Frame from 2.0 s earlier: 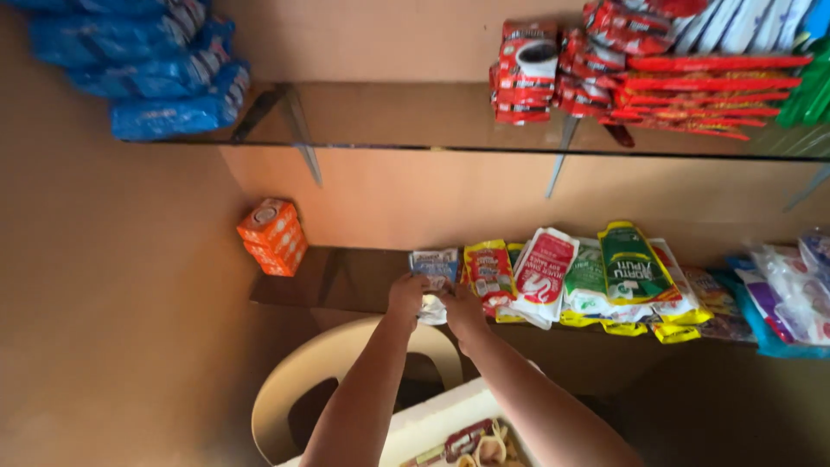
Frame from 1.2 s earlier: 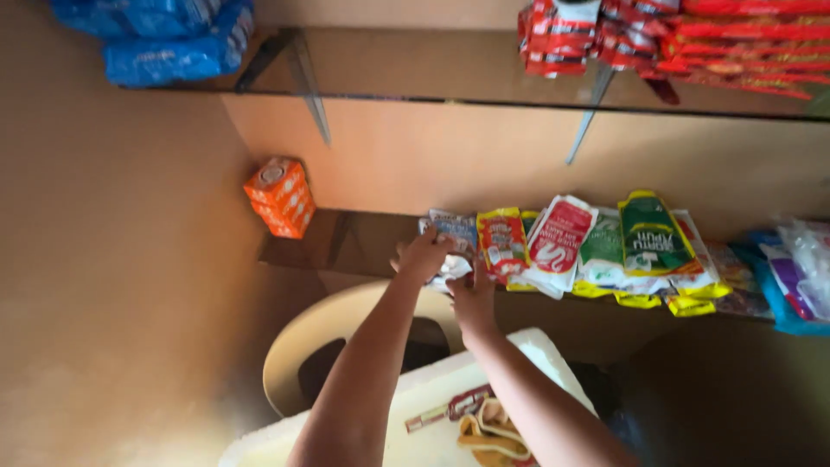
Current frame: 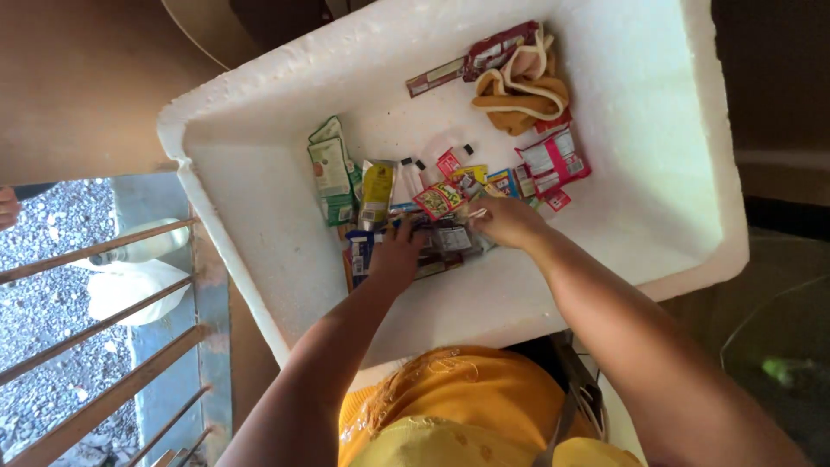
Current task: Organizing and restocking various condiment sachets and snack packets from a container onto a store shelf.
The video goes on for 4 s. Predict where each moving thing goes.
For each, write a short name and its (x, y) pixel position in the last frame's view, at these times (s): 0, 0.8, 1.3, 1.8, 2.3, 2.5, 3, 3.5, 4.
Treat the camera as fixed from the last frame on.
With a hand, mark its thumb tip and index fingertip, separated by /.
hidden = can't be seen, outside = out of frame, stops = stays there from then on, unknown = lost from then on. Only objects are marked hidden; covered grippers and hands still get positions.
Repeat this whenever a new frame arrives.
green Del Monte tomato sauce pouch: (331, 175) (331, 175) (331, 175) (322, 155) (388, 175) (403, 179) (484, 213) (627, 54) outside
green Del Monte tomato sauce pouch: (329, 135) (329, 135) (329, 135) (322, 133) (419, 159) (459, 151) (594, 230) (649, 100) outside
yellow Patis fish sauce pouch: (376, 192) (384, 179) (457, 173) (451, 199) (459, 195) (474, 198) stops
left hand: (412, 262)/(420, 233) (387, 204)/(361, 189) (463, 218)/(455, 211) (370, 177)/(308, 162) (381, 178)/(367, 146) (409, 189)/(401, 130) (443, 83)/(479, 67) (574, 132)/(569, 41) outside
right hand: (470, 225)/(471, 211) (461, 222)/(461, 209) (452, 186)/(447, 196) (459, 230)/(463, 216) (459, 185)/(465, 170) (493, 149)/(503, 116) (568, 191)/(573, 80) (636, 70)/(656, 2) outside

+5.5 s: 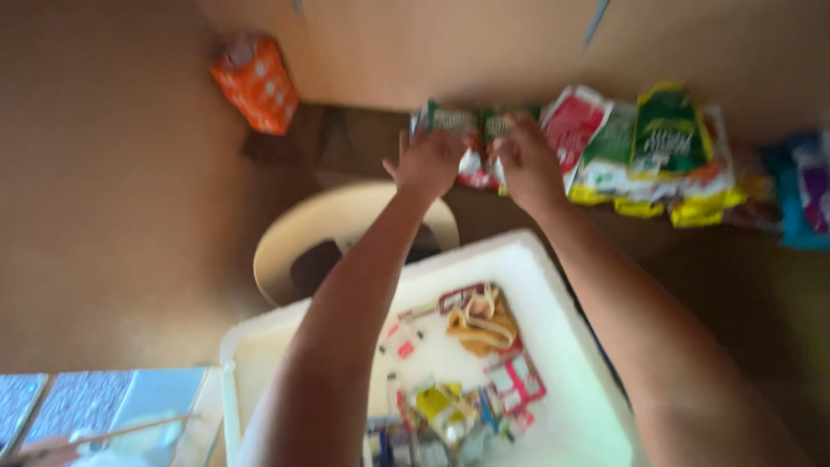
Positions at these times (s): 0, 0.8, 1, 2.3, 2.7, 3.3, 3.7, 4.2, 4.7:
green Del Monte tomato sauce pouch: (501, 134) hidden hidden hidden hidden hidden (520, 131) stops
yellow Patis fish sauce pouch: (442, 413) (440, 401) (442, 398) (457, 403) (452, 415) (469, 400) (478, 342) (521, 197) (503, 119)
left hand: (464, 145)/(449, 140) (432, 453)/(441, 409) (433, 426)/(438, 410) (440, 405)/(435, 385) (425, 360)/(417, 353) (408, 436)/(412, 410) (459, 381)/(464, 367) (506, 209)/(507, 214) (491, 129)/(481, 132)
right hand: (500, 143)/(509, 117) (457, 422)/(455, 407) (453, 425)/(455, 403) (476, 387)/(481, 392) (452, 430)/(461, 422) (469, 417)/(476, 406) (479, 350)/(477, 337) (535, 205)/(538, 187) (511, 152)/(521, 122)

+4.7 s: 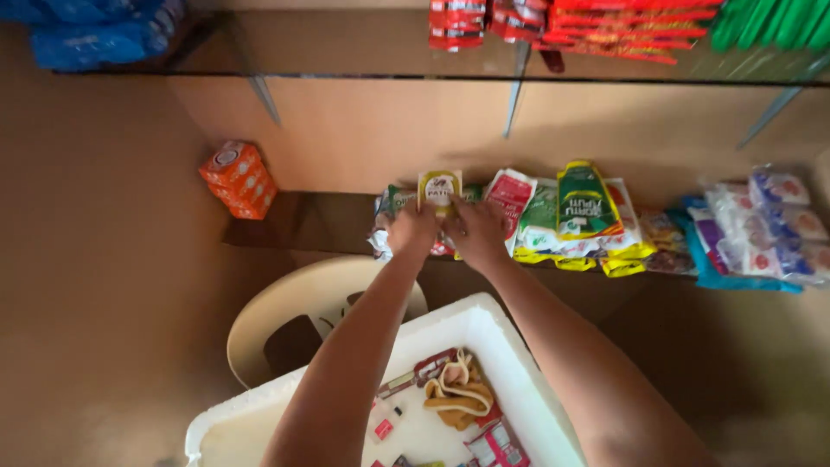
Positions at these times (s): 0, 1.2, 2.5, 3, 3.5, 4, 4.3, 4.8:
dark blue snack packet: outside outside outside outside (344, 434) stops
left hand: (429, 203)/(423, 205) outside outside outside outside outside outside outside/(413, 464)
right hand: (446, 223)/(452, 196) outside outside/(447, 461) outside outside outside outside outside

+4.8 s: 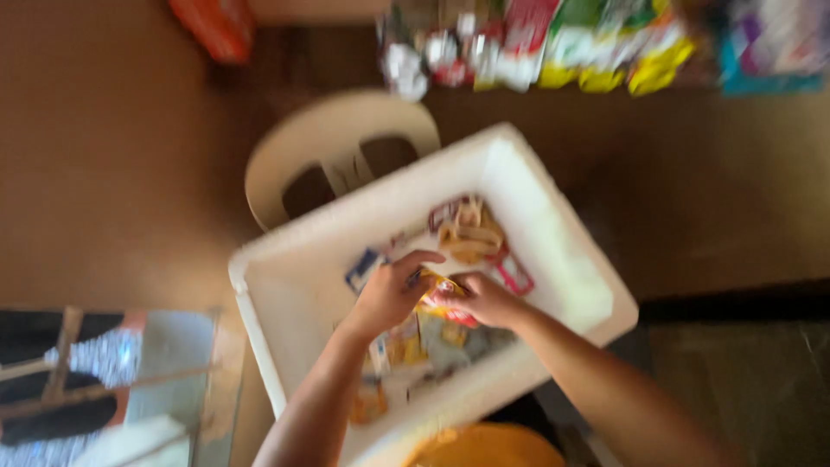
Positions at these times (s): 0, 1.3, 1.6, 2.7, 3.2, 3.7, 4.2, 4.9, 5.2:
red and yellow sauce sachet: (444, 297) (491, 9) hidden hidden hidden (471, 29) hidden hidden hidden
yellow-red Mang Tomas sauce sachet: hidden hidden hidden (476, 240) (438, 262) (459, 212) outside (475, 5) (475, 5)
orange cloth with cream trim: (469, 233) (469, 233) (469, 233) (409, 325) (405, 309) stops
right hand: (438, 302)/(437, 296) (506, 33)/(497, 14) unknown

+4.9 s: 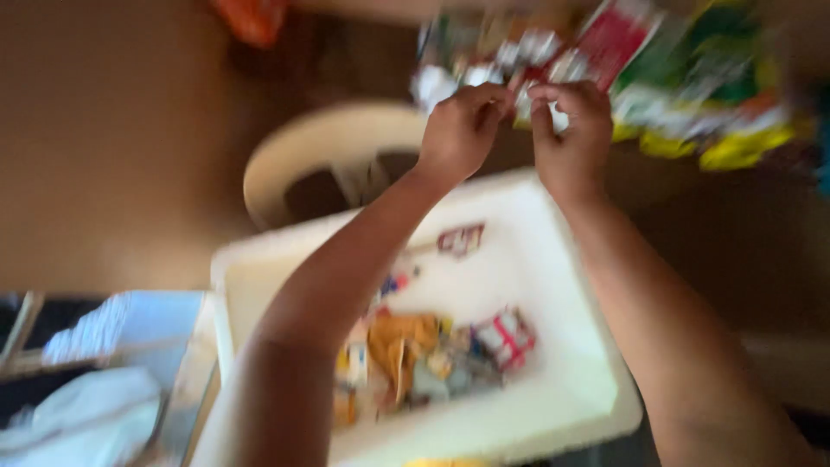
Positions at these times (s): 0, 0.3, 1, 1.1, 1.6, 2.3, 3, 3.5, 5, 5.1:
brown chocolate snack packet: (477, 363) (477, 363) (479, 335) (481, 325) (470, 268) stops
orange cloth with cream trim: (399, 345) (399, 345) (398, 279) (395, 277) (394, 273) (394, 273) (406, 292) (495, 415) (623, 297) (623, 297)
pale grey-blue cloth: (441, 377) (441, 377) (441, 377) (441, 377) (441, 377) (450, 336) (515, 300) (551, 267) (549, 266) (558, 260)
left hand: (497, 107)/(506, 97) (422, 300)/(422, 288) (392, 289)/(382, 276) (380, 287)/(366, 269) (419, 371)/(403, 349) (453, 325)/(454, 326) (406, 269)/(401, 255) (489, 386)/(551, 381) (385, 234)/(380, 199) (336, 236)/(332, 200)
right hand: (540, 107)/(535, 100) (442, 304)/(442, 289) (476, 334)/(471, 334) (488, 323)/(475, 317) (478, 318)/(468, 293) (459, 344)/(458, 297) (522, 286)/(532, 285) (550, 269)/(547, 256) (542, 275)/(569, 218) (552, 270)/(578, 215)

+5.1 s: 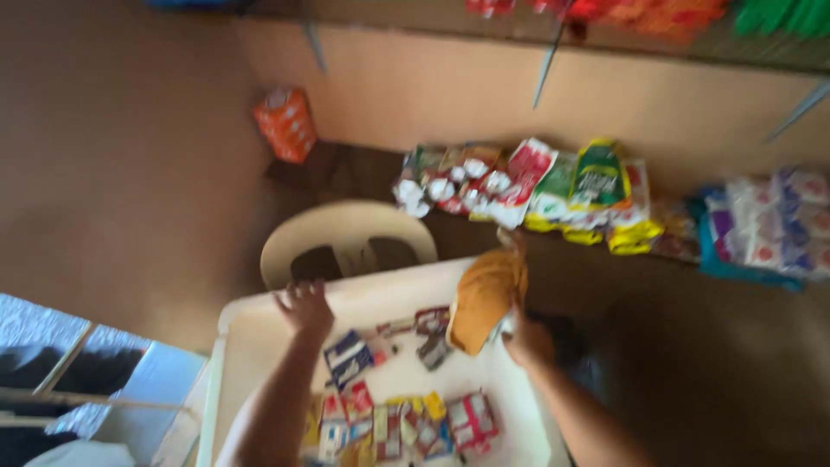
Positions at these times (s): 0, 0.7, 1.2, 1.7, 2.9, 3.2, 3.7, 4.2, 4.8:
left hand: (323, 302)/(324, 273) (495, 231)/(502, 196) (705, 72)/outside (737, 112)/outside outside outside outside outside outside
right hand: (499, 338)/(514, 291) (520, 216)/(534, 208) (716, 43)/outside (766, 69)/outside outside outside outside outside outside

